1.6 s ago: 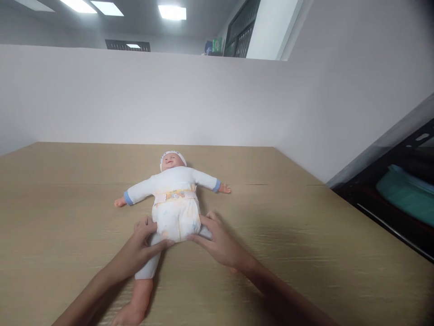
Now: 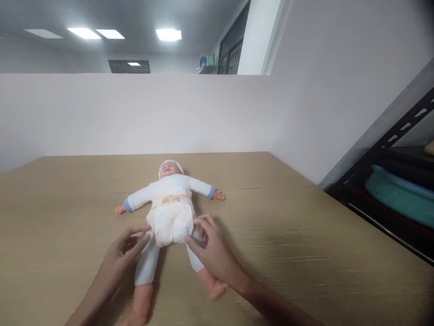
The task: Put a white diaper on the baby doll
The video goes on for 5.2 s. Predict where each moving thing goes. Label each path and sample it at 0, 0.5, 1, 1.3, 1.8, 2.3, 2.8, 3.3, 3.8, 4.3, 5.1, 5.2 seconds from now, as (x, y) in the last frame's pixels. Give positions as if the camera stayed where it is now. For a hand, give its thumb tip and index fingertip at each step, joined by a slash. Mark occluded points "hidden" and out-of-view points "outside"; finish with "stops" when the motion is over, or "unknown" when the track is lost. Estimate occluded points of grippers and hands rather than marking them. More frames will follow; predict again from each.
white diaper with orange print: (172, 220) (174, 226) (176, 224) (176, 224) (168, 224) (168, 223) (167, 222) (167, 222) (167, 222) (165, 222) (164, 227) (164, 228)
left hand: (151, 232)/(150, 229) (195, 196)/(194, 194) (200, 199)/(201, 187) (201, 190)/(203, 182) (201, 183)/(202, 177) (200, 187)/(203, 178) (202, 192)/(205, 181) (136, 183)/(142, 188) (144, 216)/(139, 218) (138, 206)/(133, 211) (139, 202)/(142, 201) (141, 202)/(144, 200)
right hand: (190, 237)/(189, 229) (195, 219)/(198, 218) (199, 221)/(193, 212) (192, 224)/(188, 216) (182, 201)/(172, 202) (184, 201)/(180, 201) (204, 190)/(203, 188) (204, 191)/(205, 189) (203, 192)/(205, 190) (219, 186)/(228, 185) (149, 218)/(149, 215) (150, 219)/(147, 212)

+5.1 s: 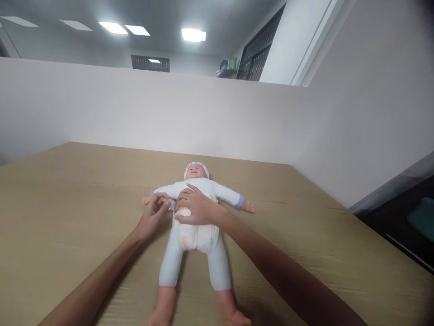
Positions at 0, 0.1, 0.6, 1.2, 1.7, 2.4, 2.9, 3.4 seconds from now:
white diaper with orange print: (198, 231) (198, 232) (201, 231) (200, 232) (198, 232) (198, 225) (195, 226) outside
left hand: (169, 200)/(169, 199) (172, 201)/(172, 199) (184, 198)/(183, 196) (190, 199)/(189, 198) (193, 205)/(186, 202) (181, 211)/(192, 204) (179, 215)/(194, 206) (169, 200)/(163, 188)
right hand: (177, 217)/(177, 215) (177, 219)/(174, 212) (179, 219)/(175, 183) (182, 219)/(175, 182) (187, 215)/(182, 189) (226, 214)/(218, 200) (216, 227)/(205, 209) (231, 207)/(232, 195)

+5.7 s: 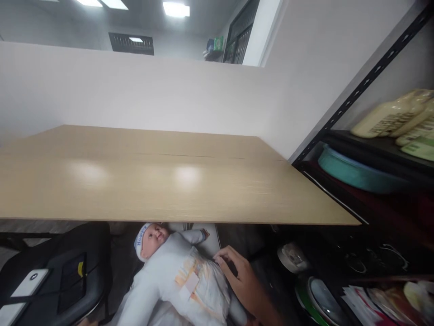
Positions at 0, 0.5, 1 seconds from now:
right hand: (219, 255)/(215, 263) outside outside

